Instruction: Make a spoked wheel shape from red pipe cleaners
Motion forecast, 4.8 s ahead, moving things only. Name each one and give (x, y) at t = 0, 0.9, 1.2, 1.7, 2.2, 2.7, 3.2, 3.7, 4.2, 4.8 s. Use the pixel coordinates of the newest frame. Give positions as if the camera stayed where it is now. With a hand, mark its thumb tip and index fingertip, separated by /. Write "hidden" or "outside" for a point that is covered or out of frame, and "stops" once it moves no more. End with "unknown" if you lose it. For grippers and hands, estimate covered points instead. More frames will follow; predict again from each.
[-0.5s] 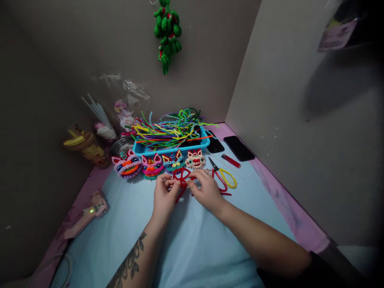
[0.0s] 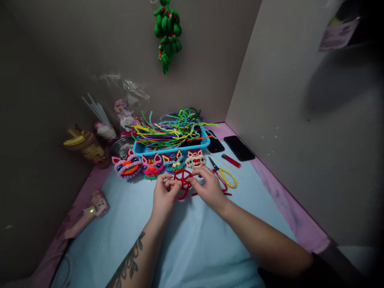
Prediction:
right hand: (191, 178)/(192, 178) (183, 196)/(181, 197) (182, 220)/(179, 222) (192, 183)/(188, 179) (191, 181)/(188, 180) (191, 180)/(189, 181) (188, 181)/(187, 180) stops

